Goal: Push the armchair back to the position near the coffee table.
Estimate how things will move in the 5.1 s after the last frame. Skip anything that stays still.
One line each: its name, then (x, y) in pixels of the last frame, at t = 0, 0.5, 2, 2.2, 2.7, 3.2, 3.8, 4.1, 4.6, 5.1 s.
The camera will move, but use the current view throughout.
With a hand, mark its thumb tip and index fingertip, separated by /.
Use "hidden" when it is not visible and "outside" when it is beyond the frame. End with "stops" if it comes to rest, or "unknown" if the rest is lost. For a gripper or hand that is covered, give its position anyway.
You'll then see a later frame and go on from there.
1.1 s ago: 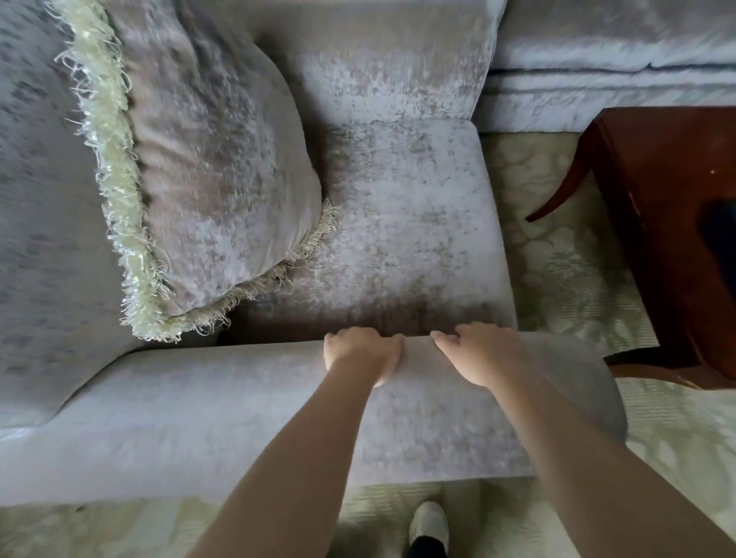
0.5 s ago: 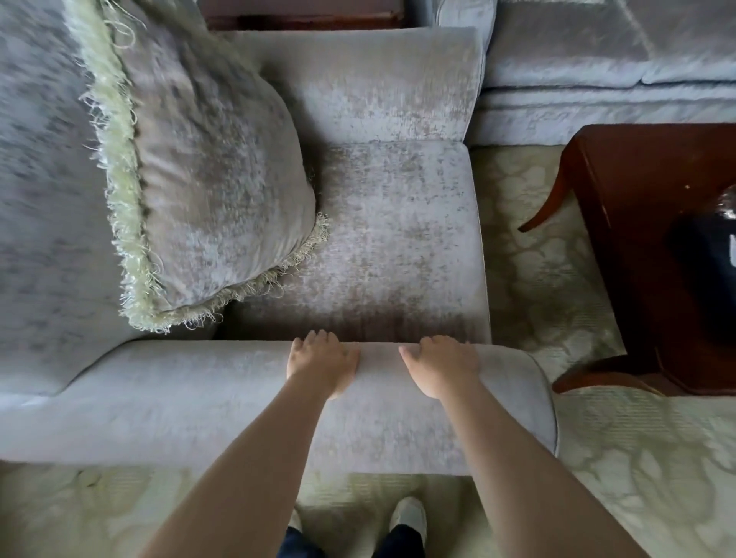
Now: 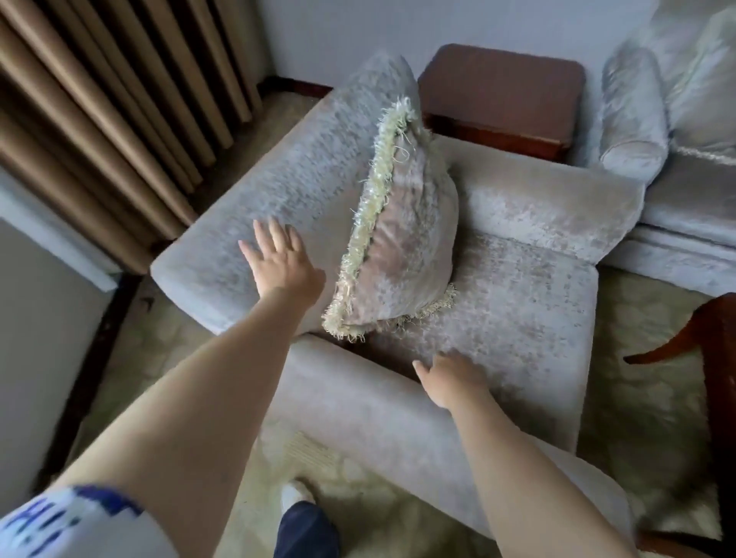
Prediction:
grey velvet armchair: (397, 328) (394, 279) (400, 275) (395, 278) (393, 278) (378, 266) (398, 264) (397, 244) (397, 249) (398, 253)
left hand: (317, 266)/(285, 222) (213, 213)/(202, 247) (177, 174)/(179, 148) (212, 150)/(221, 123) (272, 117)/(294, 95) (312, 95)/(339, 83) (379, 87)/(401, 92) (378, 78)/(388, 91) (377, 85)/(390, 94) (326, 133)/(351, 134)
right hand: (416, 357)/(435, 363) (218, 198)/(224, 191) (240, 187)/(282, 152) (240, 177)/(281, 149) (265, 153)/(307, 149) (292, 128)/(325, 147) (367, 82)/(378, 108) (369, 81)/(373, 99) (363, 78)/(376, 94) (259, 158)/(277, 169)

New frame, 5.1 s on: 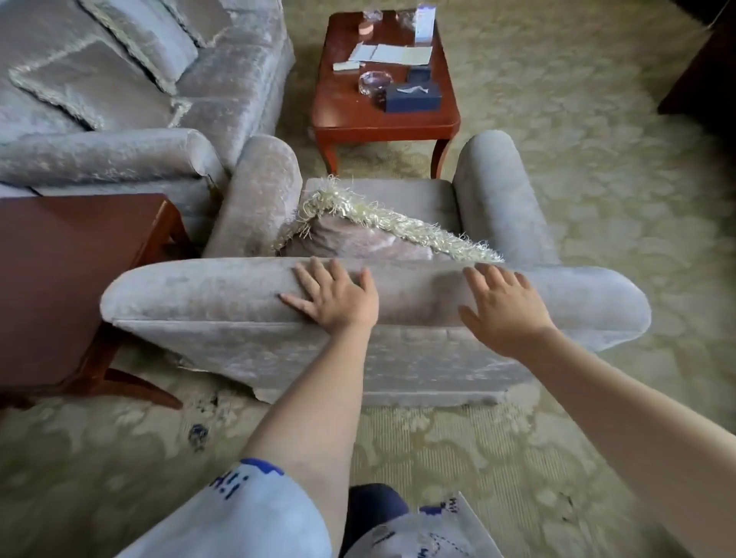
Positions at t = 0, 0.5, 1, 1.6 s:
grey velvet armchair: (379, 270) (382, 272) (408, 272) (408, 272)
left hand: (360, 274)/(333, 266) (359, 273)/(336, 263) (425, 265)/(383, 300) (517, 261)/(506, 302)
right hand: (457, 306)/(467, 268) (497, 292)/(481, 260) (520, 218)/(511, 215) (534, 144)/(513, 148)

